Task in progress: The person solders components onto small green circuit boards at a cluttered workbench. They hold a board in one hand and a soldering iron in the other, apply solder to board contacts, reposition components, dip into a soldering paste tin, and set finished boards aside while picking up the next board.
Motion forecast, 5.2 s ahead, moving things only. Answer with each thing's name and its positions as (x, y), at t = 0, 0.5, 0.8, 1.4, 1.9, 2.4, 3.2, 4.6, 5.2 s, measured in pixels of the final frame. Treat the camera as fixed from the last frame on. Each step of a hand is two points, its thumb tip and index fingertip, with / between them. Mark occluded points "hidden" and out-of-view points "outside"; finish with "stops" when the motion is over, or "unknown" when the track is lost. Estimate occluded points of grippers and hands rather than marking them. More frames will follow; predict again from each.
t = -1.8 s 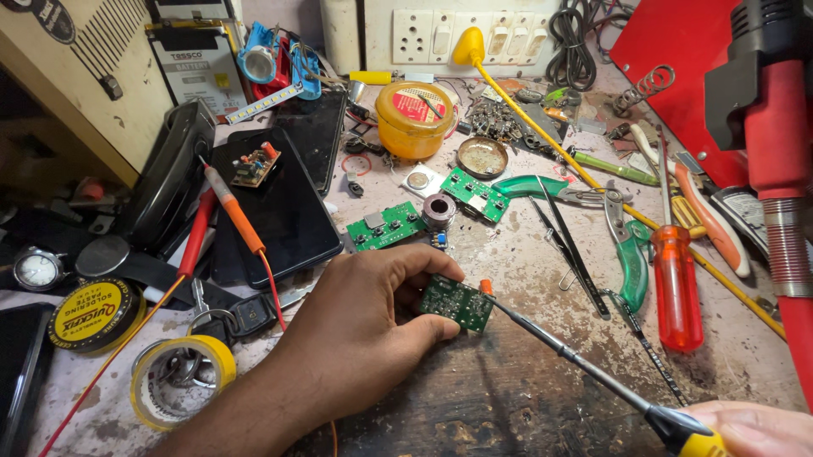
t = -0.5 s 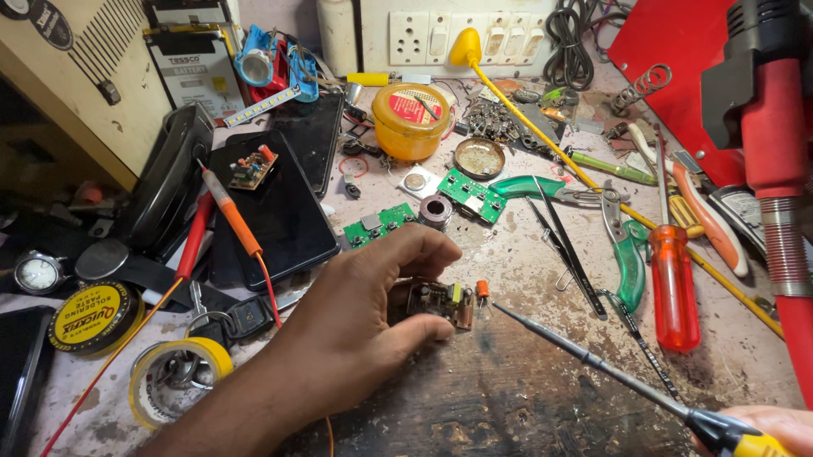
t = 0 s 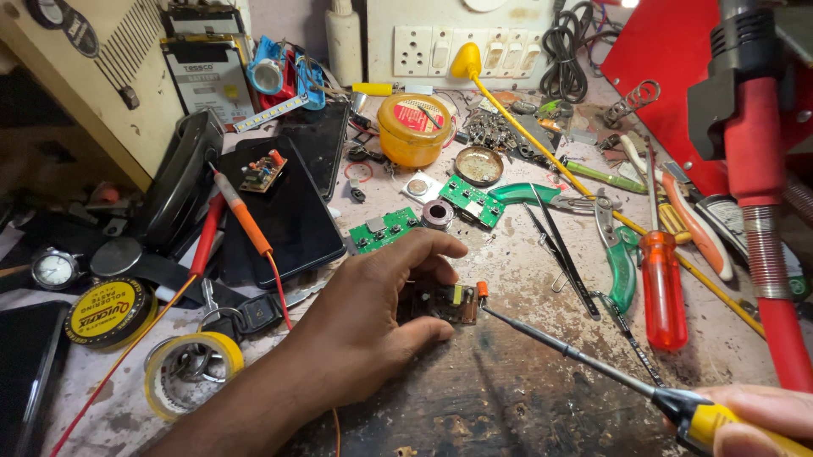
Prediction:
small green and brown circuit board: (445, 302) (445, 296) (445, 294) (465, 297) (466, 303) (468, 305) (478, 337) (494, 297) (496, 285)
yellow soldering iron: (686, 413) (777, 270) (680, 193) (704, 236) (689, 242) (690, 233) (702, 201) (562, 213) (568, 207)
left hand: (452, 334)/(459, 255) (444, 337)/(445, 230) (429, 320)/(444, 229) (447, 292)/(439, 253) (446, 302)/(445, 293) (450, 305)/(443, 286) (480, 283)/(495, 263) (437, 253)/(442, 258) (470, 299)/(476, 285)
right hand: (721, 430)/(706, 412) (807, 251)/(773, 252) (734, 160)/(703, 194) (739, 201)/(707, 234) (747, 207)/(719, 236) (752, 205)/(721, 231) (772, 179)/(723, 215) (506, 328)/(539, 275) (514, 331)/(548, 258)

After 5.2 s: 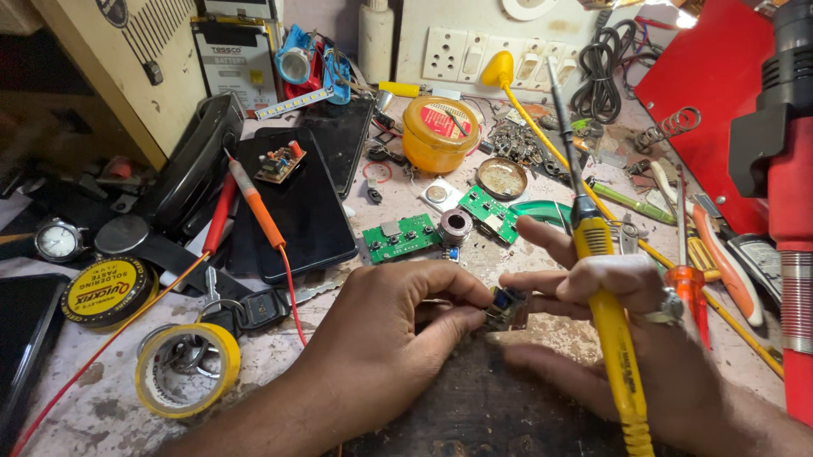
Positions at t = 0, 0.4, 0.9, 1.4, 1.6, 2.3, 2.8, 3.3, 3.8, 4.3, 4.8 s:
small green and brown circuit board: (506, 308) (517, 304) (527, 296) (527, 279) (524, 276) (544, 290) (564, 284) (561, 284) (545, 320) (540, 319) (535, 320)
yellow soldering iron: (592, 235) (601, 224) (600, 216) (628, 211) (638, 211) (670, 204) (695, 194) (696, 198) (682, 226) (675, 243) (669, 255)
left hand: (478, 321)/(485, 306) (493, 332)/(505, 317) (519, 351)/(527, 336) (516, 339)/(525, 324) (512, 332)/(522, 320) (514, 316)/(520, 299) (509, 313)/(507, 297) (507, 303)/(511, 276) (507, 311)/(518, 278) (505, 337)/(536, 314) (506, 327)/(525, 298)
right hand: (520, 359)/(565, 286) (538, 344)/(586, 266) (563, 321)/(604, 254) (561, 347)/(629, 254) (562, 347)/(634, 254) (574, 351)/(667, 259) (688, 251)/(602, 183) (592, 340)/(682, 233) (583, 360)/(616, 255) (624, 343)/(597, 240) (643, 342)/(583, 251)

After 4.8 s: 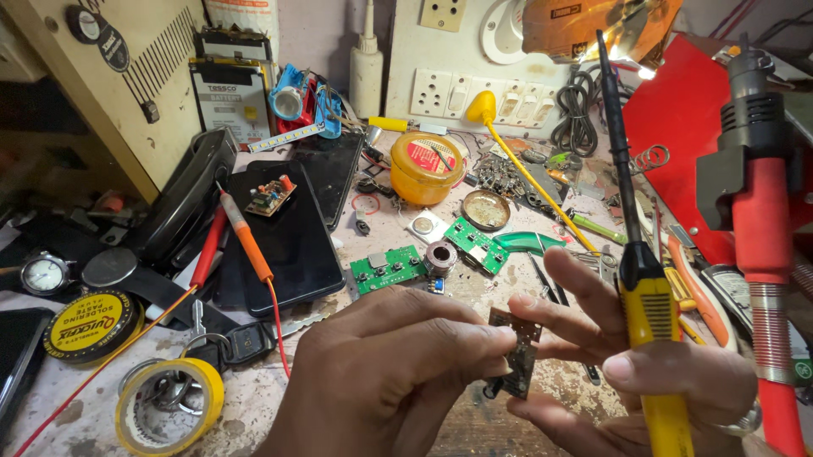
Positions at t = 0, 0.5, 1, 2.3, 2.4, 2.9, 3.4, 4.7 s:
small green and brown circuit board: (517, 354) (515, 357) (513, 362) (509, 368) (509, 369) (508, 372) (505, 366) (495, 358)
yellow soldering iron: (645, 288) (643, 292) (638, 301) (628, 290) (625, 290) (627, 291) (612, 303) (601, 265)
left hand: (485, 364)/(502, 336) (481, 357)/(498, 333) (492, 367)/(499, 343) (489, 362)/(492, 339) (489, 361)/(489, 340) (488, 363)/(487, 341) (492, 359)/(487, 329) (479, 364)/(493, 314)
right hand: (623, 375)/(565, 283) (625, 373)/(550, 281) (617, 386)/(548, 291) (610, 379)/(547, 290) (606, 380)/(547, 291) (604, 379)/(547, 290) (588, 388)/(544, 295) (527, 387)/(597, 318)

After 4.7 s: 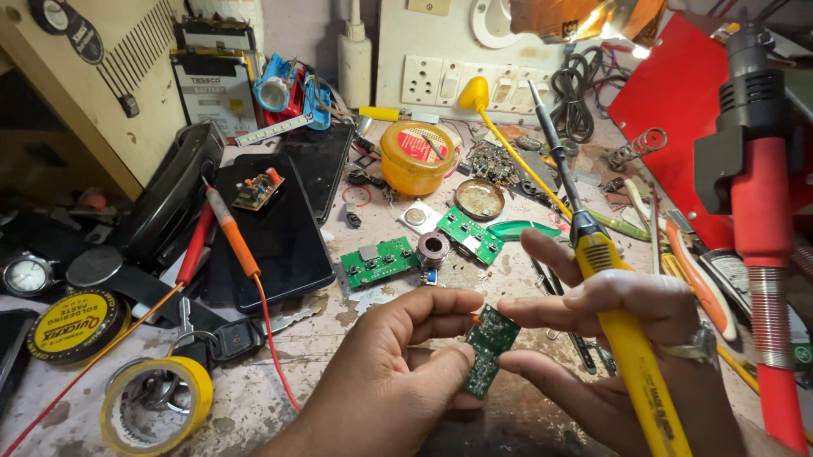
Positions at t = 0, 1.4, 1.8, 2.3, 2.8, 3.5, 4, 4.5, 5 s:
small green and brown circuit board: (488, 348) (473, 352) (472, 351) (474, 348) (475, 346) (476, 350) stops
yellow soldering iron: (594, 251) (561, 257) (548, 268) (553, 250) (550, 243) (546, 243) (541, 241) (542, 237) (536, 241)
small orange capacitor: (475, 320) (464, 332) (468, 330) (469, 328) (471, 325) (474, 327) stops
left hand: (472, 354)/(487, 303) (468, 367)/(458, 292) (469, 367)/(458, 290) (469, 366)/(463, 290) (476, 363)/(465, 286) (473, 365)/(455, 277) (474, 365)/(452, 278) (472, 369)/(457, 278) (474, 369)/(459, 276)
right hand: (521, 377)/(590, 306) (529, 348)/(554, 296) (510, 360)/(541, 307) (514, 355)/(548, 280) (516, 345)/(548, 272) (515, 338)/(541, 272) (506, 337)/(531, 262) stops

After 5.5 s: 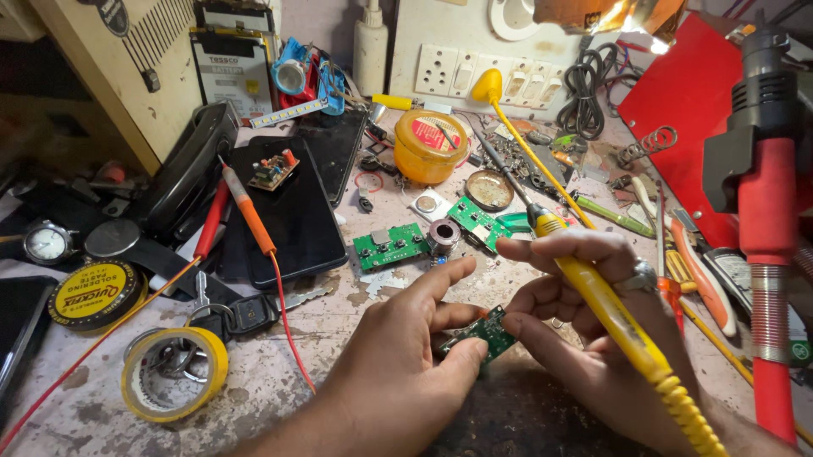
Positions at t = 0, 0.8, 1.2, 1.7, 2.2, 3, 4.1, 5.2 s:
small green and brown circuit board: (484, 335) (502, 330) (505, 330) (506, 333) (500, 328) (480, 320) (494, 322) (493, 325)
yellow soldering iron: (550, 228) (630, 260) (621, 252) (622, 257) (599, 253) (583, 256) (582, 251) (554, 244)
small orange capacitor: (483, 314) (518, 317) (515, 314) (513, 318) (504, 315) (487, 298) (499, 299) (493, 303)
left hand: (481, 350)/(469, 259) (503, 351)/(507, 300) (502, 349)/(508, 294) (501, 355)/(500, 310) (490, 353)/(491, 307) (491, 334)/(484, 302) (505, 345)/(496, 310) (504, 337)/(495, 313)
right hand: (522, 328)/(550, 256) (566, 326)/(587, 273) (544, 361)/(606, 305) (559, 354)/(600, 302) (533, 350)/(584, 288) (526, 335)/(587, 289) (533, 324)/(586, 288) (534, 307)/(555, 267)

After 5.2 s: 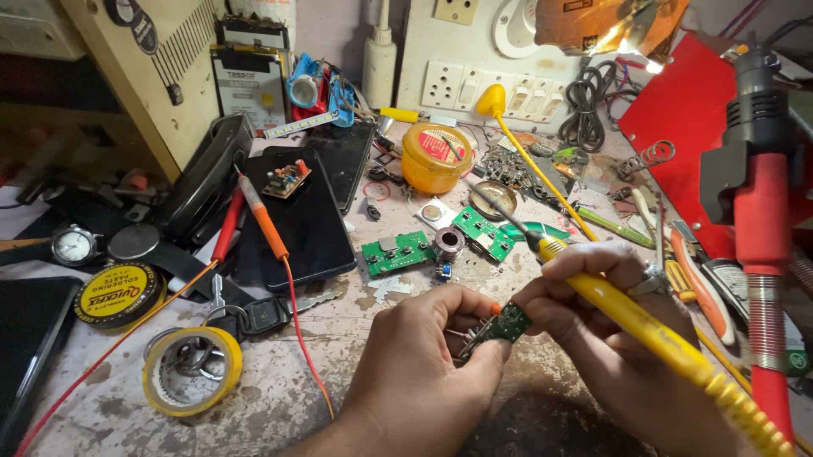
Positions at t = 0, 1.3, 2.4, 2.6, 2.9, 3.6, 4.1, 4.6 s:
small green and brown circuit board: (495, 330) (471, 334) (419, 273) (428, 301) stops
yellow soldering iron: (554, 253) (672, 205) (677, 295) (654, 288) (643, 286) (674, 299) (665, 324) (670, 341)
small orange capacitor: (495, 308) (475, 315) (418, 257) (427, 285) hidden hidden hidden hidden
left hand: (506, 341)/(498, 318) (474, 351)/(473, 318) (420, 298)/(418, 271) (423, 325)/(422, 301) stops
right hand: (535, 314)/(556, 275) (719, 235)/(709, 206) (736, 270)/(706, 286) (708, 266)/(692, 277) (693, 264)/(678, 276) (735, 272)/(699, 286) (732, 311)/(705, 311) (741, 328)/(708, 322)

